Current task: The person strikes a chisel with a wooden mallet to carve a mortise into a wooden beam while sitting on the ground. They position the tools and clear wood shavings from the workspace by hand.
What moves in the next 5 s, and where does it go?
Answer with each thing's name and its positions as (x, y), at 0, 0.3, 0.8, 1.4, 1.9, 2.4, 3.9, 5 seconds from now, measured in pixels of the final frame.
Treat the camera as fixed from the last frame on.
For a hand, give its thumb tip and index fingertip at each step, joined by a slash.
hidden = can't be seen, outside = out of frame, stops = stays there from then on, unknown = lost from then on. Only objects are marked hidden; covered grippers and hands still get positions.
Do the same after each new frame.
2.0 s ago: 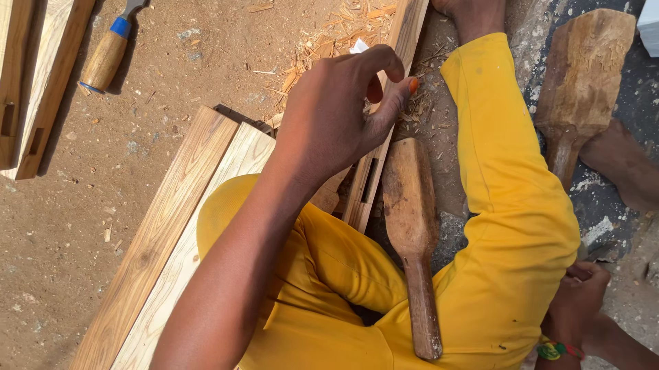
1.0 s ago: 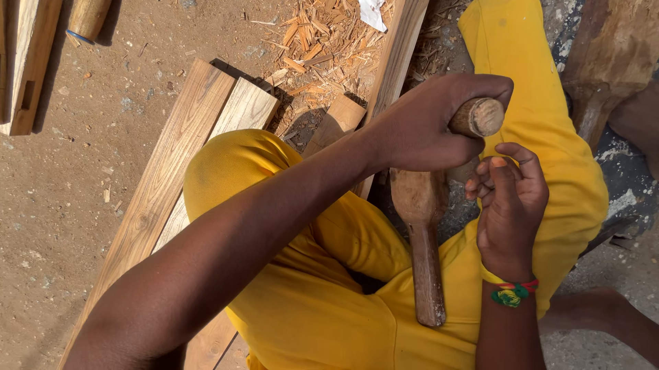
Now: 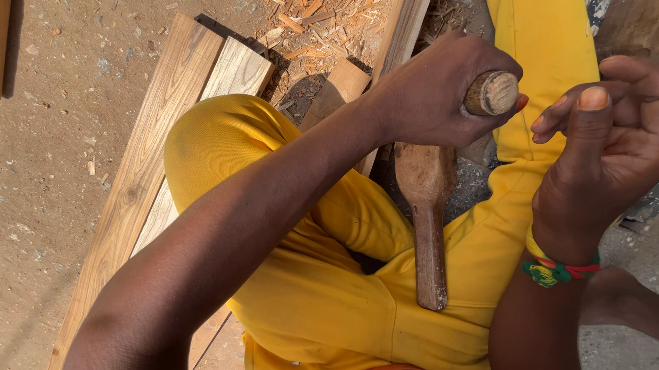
wooden-handled chisel: (489, 95) (491, 89) (488, 93) (464, 108) (482, 109) hidden hidden hidden
left hand: (514, 116)/(512, 79) (515, 110)/(513, 71) (511, 109)/(510, 74) (477, 130)/(500, 88) (472, 129)/(497, 88) (466, 126)/(488, 85) (444, 122)/(456, 80) (434, 106)/(435, 71)
right hand: (587, 105)/(594, 85) (589, 104)/(593, 89) (584, 106)/(583, 86) (487, 64)/(471, 41) (476, 49)/(444, 43) (459, 38)/(416, 52) (365, 14)/(374, 41) outside

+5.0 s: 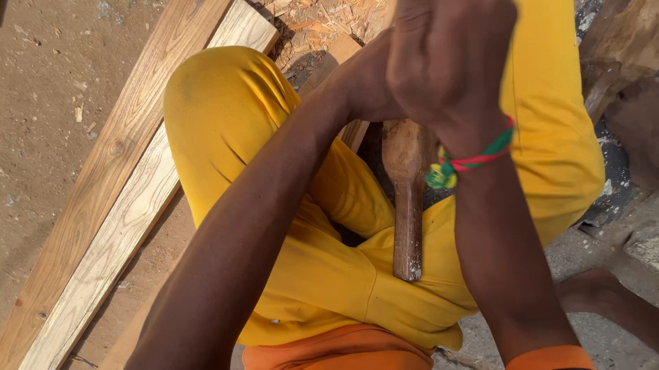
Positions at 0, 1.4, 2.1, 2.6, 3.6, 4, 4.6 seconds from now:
wooden-handled chisel: hidden hidden outside (388, 28) (468, 80) (458, 115) (461, 145)
wooden mallet with paint-flecked handle: (408, 164) (408, 164) (408, 164) (408, 164) (493, 147) (558, 209) (553, 236)
left hand: (428, 108)/(431, 77) (447, 82)/(431, 51) outside/(329, 12) (453, 1)/(414, 42) (495, 111)/(463, 91) (483, 143)/(475, 105) (454, 148)/(475, 126)
right hand: outside outside/(374, 5) (577, 62)/(533, 66) (413, 65)/(425, 37) (467, 174)/(496, 156) (537, 227)/(556, 219) (529, 261)/(548, 237)

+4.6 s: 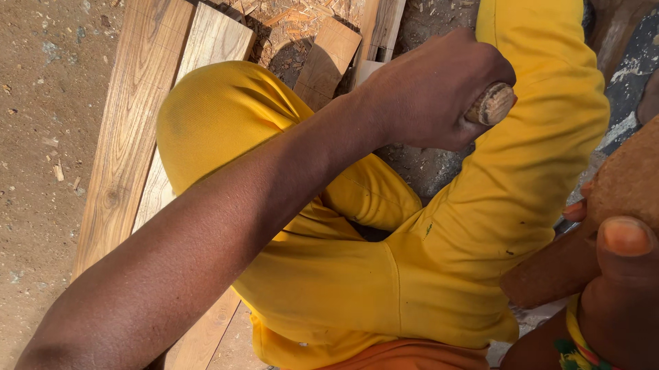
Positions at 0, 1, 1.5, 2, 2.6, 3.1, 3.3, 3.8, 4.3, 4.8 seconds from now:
wooden-handled chisel: (490, 105) (483, 94) (475, 103) (461, 107) (445, 111) (442, 106) hidden hidden hidden (392, 78)
wooden mallet with paint-flecked handle: (623, 195) (604, 157) (557, 143) (527, 131) (575, 143) (616, 161) (485, 117) (488, 121) (479, 112) (475, 77)
left hand: (482, 110)/(503, 80) (505, 105)/(502, 80) (477, 120)/(481, 76) (477, 138)/(504, 75) (453, 120)/(461, 97) (445, 122)/(448, 114) (452, 140)/(475, 94) (427, 127)/(454, 83) (433, 126)/(461, 68) (426, 97)/(419, 78)
right hand: (592, 225)/(598, 190) (566, 213)/(576, 203) (507, 192)/(592, 137) (483, 179)/(624, 90) (482, 193)/(638, 103) (479, 200)/(639, 98) (436, 172)/(595, 40) (448, 165)/(618, 45) (437, 176)/(597, 17) (475, 144)/(535, 47)

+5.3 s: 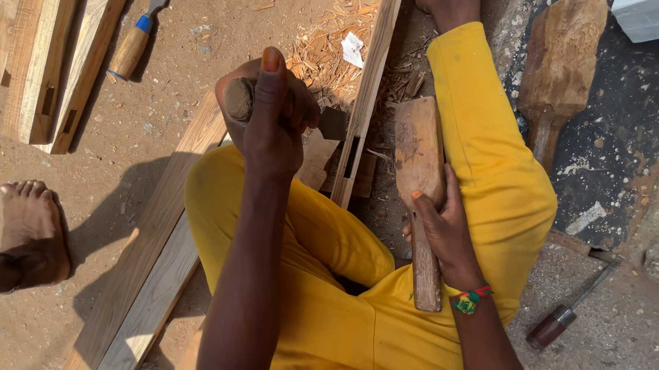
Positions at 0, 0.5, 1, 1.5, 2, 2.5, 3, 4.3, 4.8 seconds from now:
wooden-handled chisel: (270, 107) (372, 126) (410, 116) (420, 127) (426, 124) (428, 128) hidden hidden hidden
wooden mallet with paint-flecked handle: (421, 185) (418, 188) (393, 198) stops
left hand: (262, 60)/(274, 111) (418, 122)/(390, 138) (445, 126)/(404, 133) (443, 133)/(415, 132) (445, 132)/(436, 120) (446, 138)/(441, 119) (429, 162)/(437, 131) (389, 170)/(391, 148) (381, 157)/(379, 136)
right hand: (418, 194)/(447, 166) (404, 196)/(446, 173) (420, 181)/(439, 159) (491, 113)/(473, 114) (473, 117)/(449, 114) (413, 82)/(392, 88) (402, 87)/(394, 77) (329, 93)/(353, 119) (353, 84)/(342, 84)

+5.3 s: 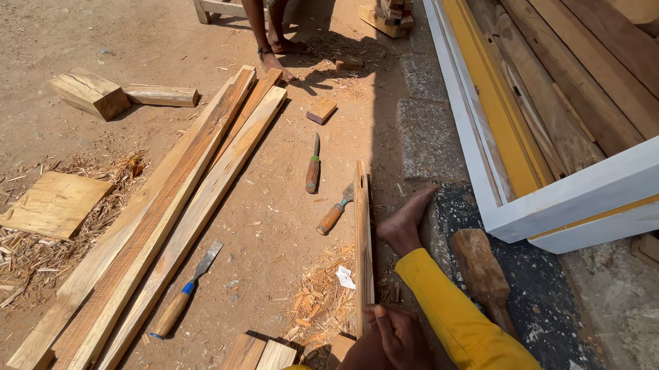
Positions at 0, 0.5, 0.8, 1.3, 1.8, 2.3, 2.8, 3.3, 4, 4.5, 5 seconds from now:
wooden-handled chisel: hidden outside outside outside (407, 369) (395, 355) (402, 356) (408, 357) hidden hidden (417, 369)
left hand: (431, 363)/(422, 353) outside outside outside (428, 367)/outside (427, 348)/(408, 368) (429, 359)/(434, 344) (432, 355)/(416, 366) (416, 364)/(423, 357) outside/(425, 359) (436, 369)/outside
right hand: (380, 306)/(369, 312) (405, 314)/(384, 309) (437, 329)/(405, 317) (442, 315)/(410, 310) (422, 325)/(406, 326) (490, 322)/(462, 325) (394, 305)/(381, 292) (453, 316)/(436, 315) (373, 333)/(370, 335) (378, 345)/(377, 346) (449, 320)/(430, 328)

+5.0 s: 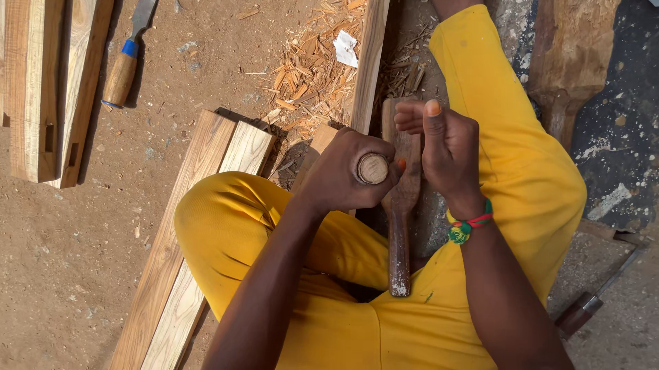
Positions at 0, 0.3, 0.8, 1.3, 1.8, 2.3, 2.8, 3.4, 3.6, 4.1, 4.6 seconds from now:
wooden-handled chisel: (372, 170) (375, 168) (384, 168) (392, 169) (401, 169) (410, 174) hidden hidden hidden (378, 172) hidden
left hand: (397, 170)/(367, 176) (401, 174)/(376, 176) (378, 166)/(400, 138) (397, 163)/(405, 155) (406, 182)/(407, 167) (408, 190)/(416, 162) (412, 183)/(412, 165) (399, 180)/(394, 170) (385, 188)/(387, 149) (382, 170)/(385, 162) (378, 159)/(377, 142)
right hand: (433, 111)/(406, 118) (429, 112)/(405, 114) (328, 138)/(309, 100) (312, 129)/(303, 97) (404, 129)/(382, 100) (430, 125)/(413, 107) (302, 113)/(304, 111) (309, 136)/(326, 142) (302, 119)/(304, 123) (296, 117)/(291, 112) (329, 128)/(324, 135)

